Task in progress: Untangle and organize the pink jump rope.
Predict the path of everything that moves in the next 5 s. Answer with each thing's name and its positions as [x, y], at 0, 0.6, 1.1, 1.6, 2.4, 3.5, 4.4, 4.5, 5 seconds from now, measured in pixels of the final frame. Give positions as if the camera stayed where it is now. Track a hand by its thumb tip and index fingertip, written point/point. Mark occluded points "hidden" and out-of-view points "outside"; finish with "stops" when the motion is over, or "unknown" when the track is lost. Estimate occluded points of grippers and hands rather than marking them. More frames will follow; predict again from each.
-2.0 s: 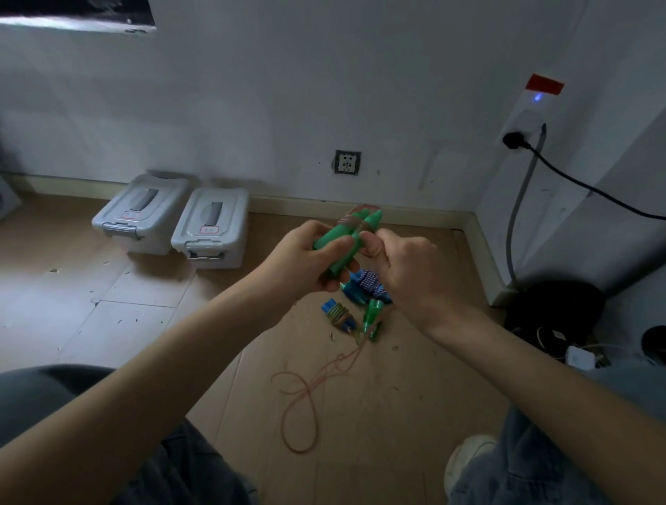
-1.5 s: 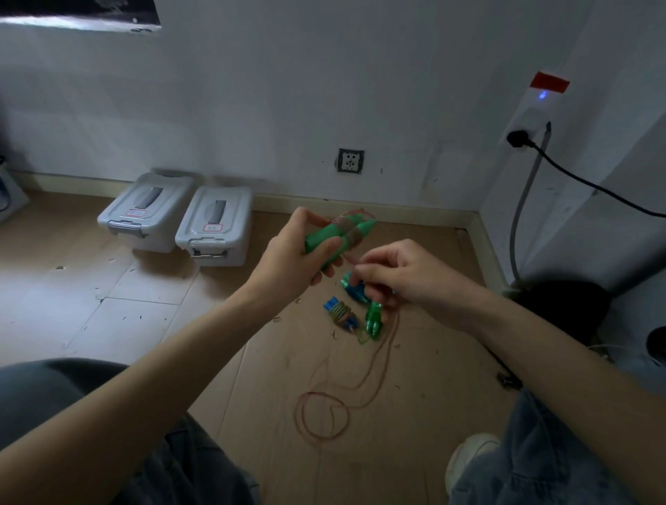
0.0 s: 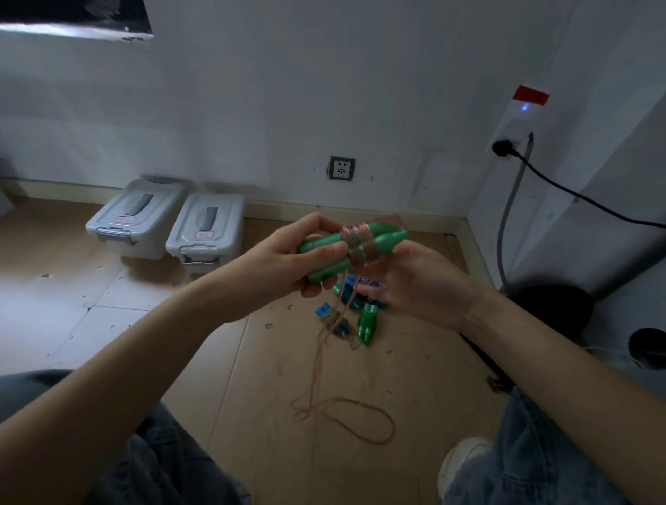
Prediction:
pink jump rope with green handles: [356, 246] [318, 228] [367, 331] [363, 236] [366, 367] [325, 234] [384, 336] [396, 315] [342, 224]
left hand: [345, 251]/[355, 246] [313, 238]/[314, 236] [353, 335]/[355, 325] [344, 255]/[347, 252] [345, 359]/[357, 353] [313, 240]/[312, 235] [359, 331]/[373, 326] [362, 305]/[385, 301] [322, 234]/[338, 231]
right hand: [358, 256]/[334, 250] [349, 289]/[339, 302] [361, 266]/[372, 294] [341, 287]/[355, 316] [372, 245]/[399, 277] [338, 280]/[368, 301] [353, 306]/[372, 322] [363, 302]/[376, 319] [342, 277]/[326, 277]

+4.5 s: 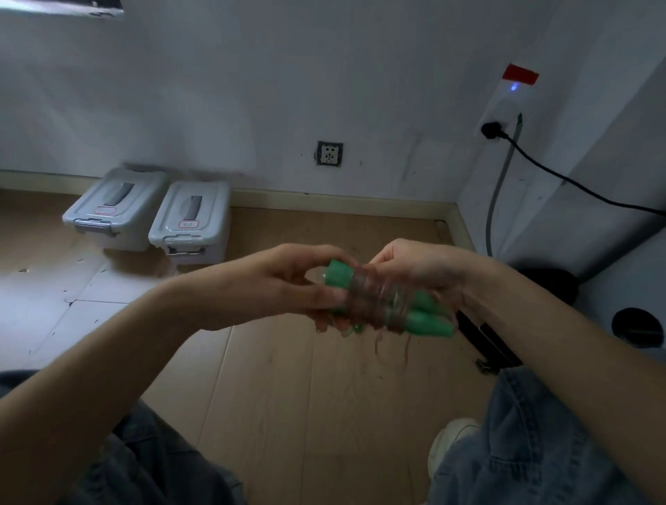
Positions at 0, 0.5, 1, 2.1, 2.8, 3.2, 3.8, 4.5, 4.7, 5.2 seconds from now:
pink jump rope with green handles: [381, 302] [325, 209] [309, 235] [272, 180] [354, 282] [330, 213] [297, 243] [295, 252] [302, 255] [327, 294]
left hand: [344, 293]/[369, 288] [303, 220]/[321, 216] [291, 241]/[292, 234] [262, 193]/[273, 189] [322, 286]/[333, 290] [316, 243]/[323, 232] [317, 253]/[307, 211] [316, 259]/[301, 226] [322, 272]/[309, 234] [347, 298]/[333, 276]
right hand: [348, 289]/[362, 306] [326, 264]/[310, 264] [350, 238]/[361, 262] [324, 264]/[336, 296] [341, 249]/[354, 283] [335, 226]/[334, 245] [340, 242]/[342, 240] [350, 234]/[351, 234] [358, 225]/[360, 228] [335, 246]/[339, 247]

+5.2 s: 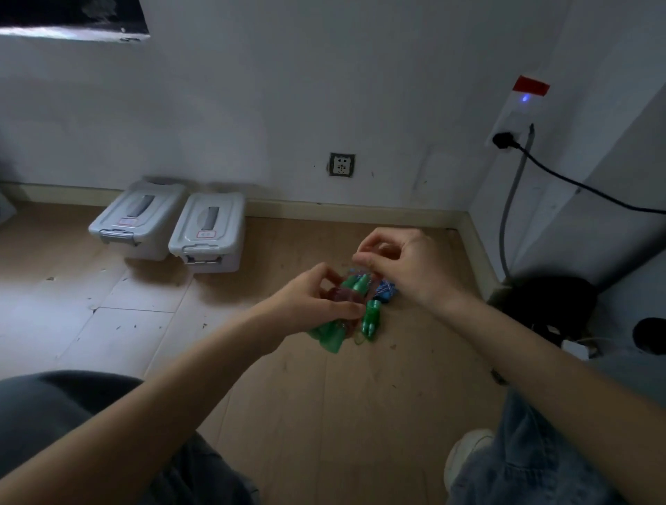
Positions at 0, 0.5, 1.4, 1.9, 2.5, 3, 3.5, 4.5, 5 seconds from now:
pink jump rope with green handles: [346, 302] [338, 295] [350, 286] [350, 289] [358, 265] [356, 267] [353, 287] [323, 358] [319, 364]
left hand: [365, 305]/[351, 284] [362, 300]/[342, 278] [370, 304]/[354, 261] [359, 314]/[355, 269] [359, 286]/[356, 238] [376, 265]/[358, 252] [371, 295]/[359, 272] [341, 326]/[340, 331] [329, 336]/[329, 334]
right hand: [353, 255]/[357, 257] [355, 254]/[341, 239] [359, 266]/[366, 265] [378, 264]/[367, 267] [381, 231]/[373, 236] [370, 230]/[371, 234] [365, 264]/[379, 278] [355, 315]/[354, 311] [348, 326]/[351, 322]

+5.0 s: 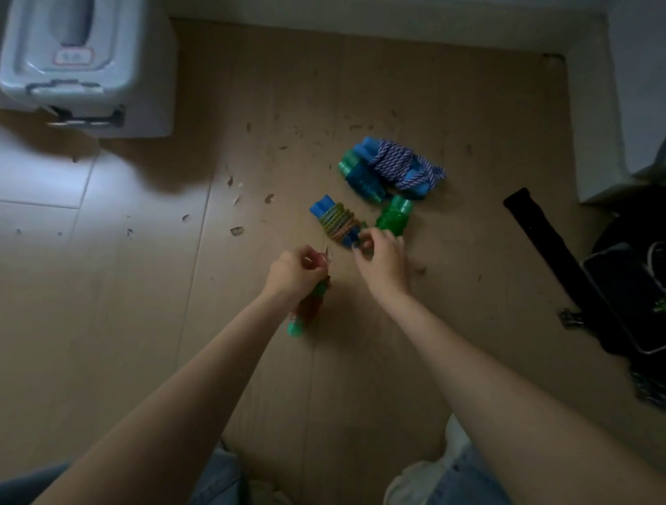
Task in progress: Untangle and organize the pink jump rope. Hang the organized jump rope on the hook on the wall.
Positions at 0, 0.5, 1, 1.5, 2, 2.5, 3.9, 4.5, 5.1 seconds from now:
pink jump rope with green handles: [307, 307] [322, 277] [332, 261] [345, 254] [349, 250] [353, 246] hidden hidden hidden
green jump rope bundle: [393, 219] [367, 257] [376, 261] [383, 293] [373, 276] [383, 265] hidden hidden hidden
olive jump rope with blue handles: [337, 221] [341, 234] [356, 244] [362, 238] [364, 246] [374, 236] hidden hidden hidden
left hand: [325, 263]/[323, 260] [333, 234]/[339, 229] [354, 234]/[353, 226] [361, 239]/[359, 228] [368, 229]/[369, 222] [379, 205]/[379, 204] unknown
right hand: [356, 244]/[361, 235] [344, 236]/[341, 229] [349, 232]/[348, 226] [361, 245]/[367, 262] [445, 171]/[451, 169] [455, 149]/[465, 138] unknown

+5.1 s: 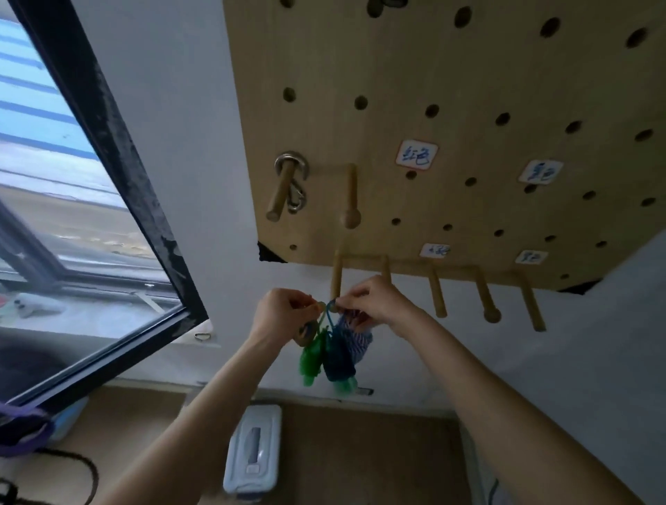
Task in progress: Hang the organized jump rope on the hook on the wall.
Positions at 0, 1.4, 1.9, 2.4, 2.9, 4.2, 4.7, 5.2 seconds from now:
pink jump rope with green handles: hidden [291, 359] [292, 358] [294, 357] [295, 356] [366, 363] [415, 360] [429, 345]
green jump rope bundle: [312, 357] [344, 378] [345, 377] [356, 385] [351, 378] [446, 329] [438, 347] [470, 327]
olive jump rope with blue handles: [305, 333] [323, 363] [330, 358] [342, 358] [330, 360] [383, 360] [415, 362] [435, 345]
blue jump rope with green handles: [338, 360] [333, 298] stops
striped jump rope with blue handles: [356, 337] [372, 310] [367, 324] [377, 331] [374, 294] [377, 281] stops
left hand: [323, 304]/[319, 309] [333, 337]/[324, 343] [340, 330]/[333, 335] [351, 330]/[343, 334] [339, 331]/[333, 333] [404, 330]/[398, 343] [441, 329]/[432, 338] [452, 317]/[447, 331]
right hand: [333, 299]/[337, 308] [394, 299]/[398, 300] [391, 313]/[393, 304] [385, 302]/[386, 298] [378, 262]/[388, 266] [443, 297]/[445, 302] [460, 324]/[457, 324] [494, 301]/[495, 301]

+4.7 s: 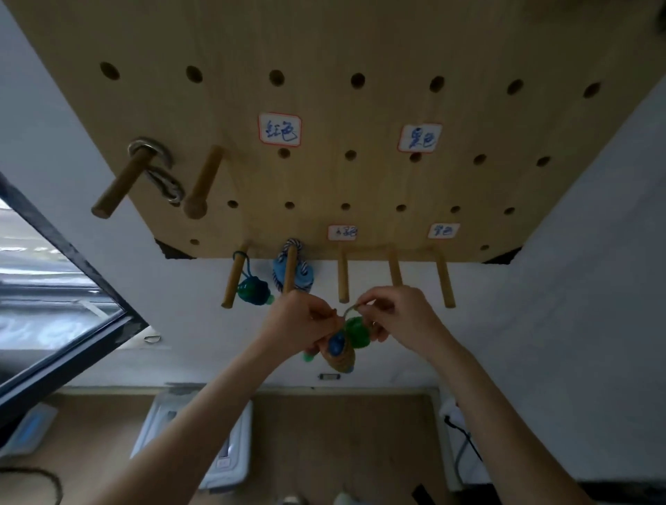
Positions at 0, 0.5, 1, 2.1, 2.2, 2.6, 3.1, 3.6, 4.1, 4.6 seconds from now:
pink jump rope with green handles: [311, 351] [325, 335] [310, 340] hidden hidden [304, 323] [405, 356] [434, 323] [441, 335] [437, 321]
green jump rope bundle: [358, 332] [394, 307] [405, 281] [375, 285] stops
olive jump rope with blue handles: [337, 350] [357, 330] [344, 333] [345, 314] [343, 314] [334, 275] stops
left hand: [340, 316]/[332, 326] [351, 302]/[344, 318] [337, 306]/[331, 322] [330, 289]/[330, 297] [330, 277]/[329, 292] [317, 287]/[317, 291] [420, 318]/[417, 315] [443, 294]/[435, 292] [454, 298]/[442, 298] [444, 296]/[434, 296]
right hand: [359, 309]/[354, 310] [400, 280]/[400, 281] [396, 241]/[401, 243] [356, 293]/[352, 291] [354, 280]/[351, 280] [353, 257]/[352, 255] [430, 329]/[427, 329] [460, 305]/[456, 303] [463, 301]/[456, 301] [458, 305]/[451, 303]

